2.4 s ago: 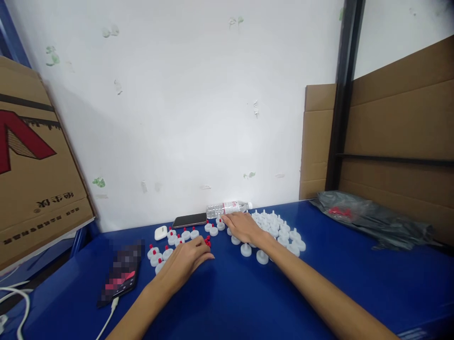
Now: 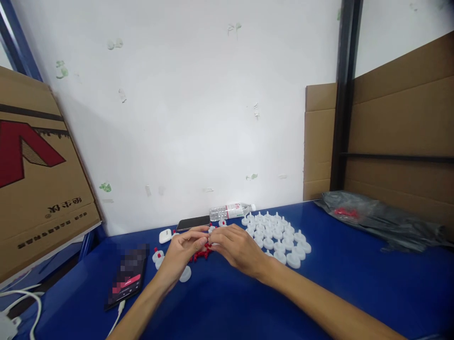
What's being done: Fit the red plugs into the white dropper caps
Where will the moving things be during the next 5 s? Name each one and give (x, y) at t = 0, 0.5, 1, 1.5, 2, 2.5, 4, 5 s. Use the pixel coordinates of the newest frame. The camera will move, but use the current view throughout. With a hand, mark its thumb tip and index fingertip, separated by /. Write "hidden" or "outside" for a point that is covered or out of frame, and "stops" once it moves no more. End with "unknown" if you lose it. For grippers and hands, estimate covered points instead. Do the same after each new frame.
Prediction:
white dropper cap: (211, 242) (211, 242) (211, 243) (224, 252) stops
white dropper cap: hidden hidden hidden hidden hidden hidden (218, 239) (208, 248)
small red plug: (206, 237) hidden hidden hidden (223, 245) stops
left hand: (207, 239)/(208, 238) (207, 246)/(214, 230) (207, 237)/(214, 229) (207, 254)/(207, 254) (206, 251)/(207, 253) (204, 245)/(208, 244) (211, 242)/(211, 242) (206, 242)/(215, 245)
right hand: (214, 246)/(208, 245) (208, 256)/(207, 251) (217, 242)/(215, 246) (221, 239)/(219, 237) (226, 239)/(227, 237) (227, 234)/(231, 236) (216, 249)/(213, 235) (209, 253)/(204, 244)

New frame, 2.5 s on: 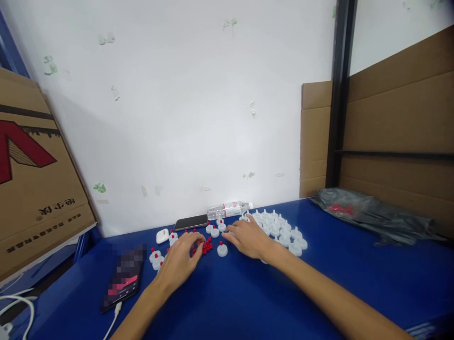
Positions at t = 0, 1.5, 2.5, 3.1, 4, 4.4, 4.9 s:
white dropper cap: hidden (215, 237) (205, 247) (225, 240) stops
left hand: (201, 243)/(206, 242) (208, 241)/(208, 240) (203, 240)/(213, 244) (194, 251)/(194, 256) (194, 253)/(194, 257) (197, 242)/(201, 242) (202, 238)/(205, 237)
right hand: (225, 233)/(229, 234) (214, 247)/(210, 234) (206, 252)/(201, 243) (225, 237)/(225, 234) (208, 216)/(217, 223) (218, 226)/(213, 221) (217, 249)/(214, 250)

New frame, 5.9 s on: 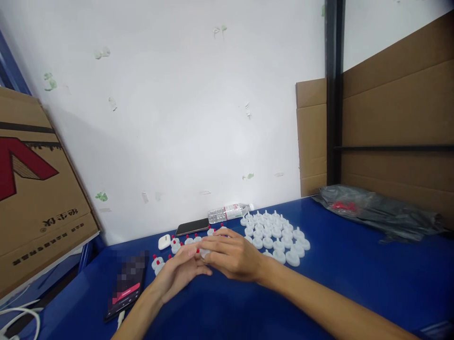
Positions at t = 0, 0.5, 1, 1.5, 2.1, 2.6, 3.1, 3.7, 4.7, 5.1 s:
white dropper cap: (204, 252) (221, 244) (232, 238) (232, 238) (232, 238) (232, 238) hidden hidden hidden hidden
white dropper cap: hidden hidden hidden hidden (242, 234) (232, 228) (231, 231) (226, 234) (226, 234) (217, 249)
small red plug: (198, 250) (212, 242) (223, 236) (232, 231) (232, 231) hidden hidden hidden hidden hidden
left hand: (196, 248)/(208, 248) (203, 244)/(211, 248) (192, 248)/(192, 254) (190, 258)/(188, 259) (191, 259)/(191, 264) (195, 260)/(196, 264) (194, 261)/(194, 264) (193, 260)/(193, 265) (197, 251)/(198, 257) (202, 243)/(205, 241)
right hand: (209, 260)/(203, 262) (209, 253)/(200, 251) (234, 233)/(228, 221) (236, 223)/(241, 226) (243, 239)/(244, 232) (232, 233)/(233, 225) (229, 237)/(232, 228) (226, 240)/(228, 230) (225, 240)/(226, 230) (217, 253)/(213, 243)

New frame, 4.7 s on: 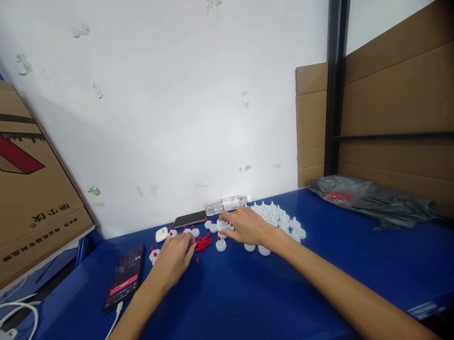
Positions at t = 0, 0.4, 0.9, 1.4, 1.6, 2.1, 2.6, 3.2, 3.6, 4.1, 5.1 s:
white dropper cap: (222, 226) (213, 240) (213, 237) (212, 237) (211, 238) (209, 235) (203, 242) (214, 226) (231, 228) (229, 228) hidden
small red plug: hidden hidden (203, 234) (205, 236) (206, 237) hidden hidden (210, 228) (229, 222) (229, 220) hidden
left hand: (193, 243)/(194, 248) (198, 234)/(201, 233) (203, 235)/(204, 233) (205, 236)/(205, 235) (206, 237)/(205, 237) (202, 234)/(203, 221) (206, 244)/(212, 233) (206, 244)/(207, 235) (202, 255)/(195, 266) (202, 253)/(194, 263) (202, 241)/(205, 239)
right hand: (221, 231)/(222, 221) (213, 244)/(209, 235) (211, 243)/(209, 232) (213, 242)/(210, 233) (212, 242)/(212, 235) (208, 242)/(205, 231) (205, 248)/(198, 237) (213, 229)/(210, 222) (230, 224)/(230, 221) (229, 229)/(236, 227) (227, 225)/(227, 219)

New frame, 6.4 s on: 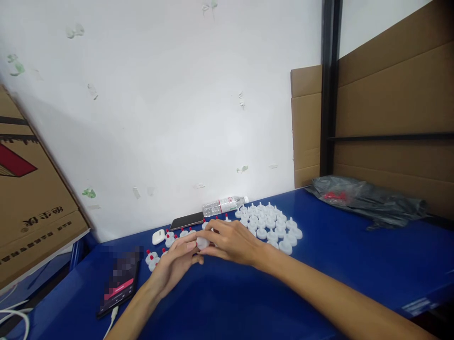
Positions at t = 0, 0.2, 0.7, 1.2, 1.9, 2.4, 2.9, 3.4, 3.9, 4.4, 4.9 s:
white dropper cap: (202, 243) (200, 246) (209, 230) (220, 229) (231, 228) (230, 231) (230, 231) (230, 231) hidden hidden hidden
white dropper cap: hidden hidden hidden hidden hidden hidden (238, 219) (234, 216) (206, 236) (205, 240) (204, 240)
small red plug: (201, 231) (202, 229) (205, 224) (218, 222) (230, 221) (230, 224) (230, 224) (230, 224) hidden hidden hidden
left hand: (197, 242)/(210, 234) (198, 245)/(209, 239) (193, 232)/(209, 236) (193, 238)/(196, 246) (192, 250)/(192, 252) (190, 250)/(191, 252) (190, 251)/(190, 254) (190, 250)/(191, 254) (194, 233)/(196, 234) (199, 236)/(201, 232) (197, 237)/(199, 234)
right hand: (202, 251)/(197, 236) (198, 257)/(196, 239) (206, 235)/(207, 226) (226, 211)/(232, 221) (231, 225)/(232, 224) (240, 219)/(244, 218) (239, 221)/(236, 217) (235, 219)/(235, 213) (204, 242)/(205, 234) (201, 248)/(202, 237) (201, 248)/(200, 237)

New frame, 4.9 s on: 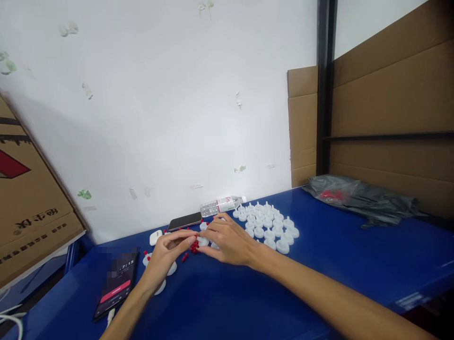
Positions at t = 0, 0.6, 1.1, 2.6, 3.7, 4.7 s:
white dropper cap: (202, 241) (195, 249) (194, 249) (217, 253) hidden hidden
small red plug: (196, 237) hidden hidden (215, 246) hidden hidden
left hand: (195, 238)/(197, 234) (189, 247)/(201, 233) (194, 249)/(201, 233) (185, 253)/(187, 252) (185, 253)/(188, 257) (189, 248)/(189, 252)
right hand: (199, 249)/(198, 238) (193, 256)/(188, 241) (195, 252)/(194, 249) (216, 250)/(218, 248) (213, 247)/(218, 245) (236, 214)/(241, 215)

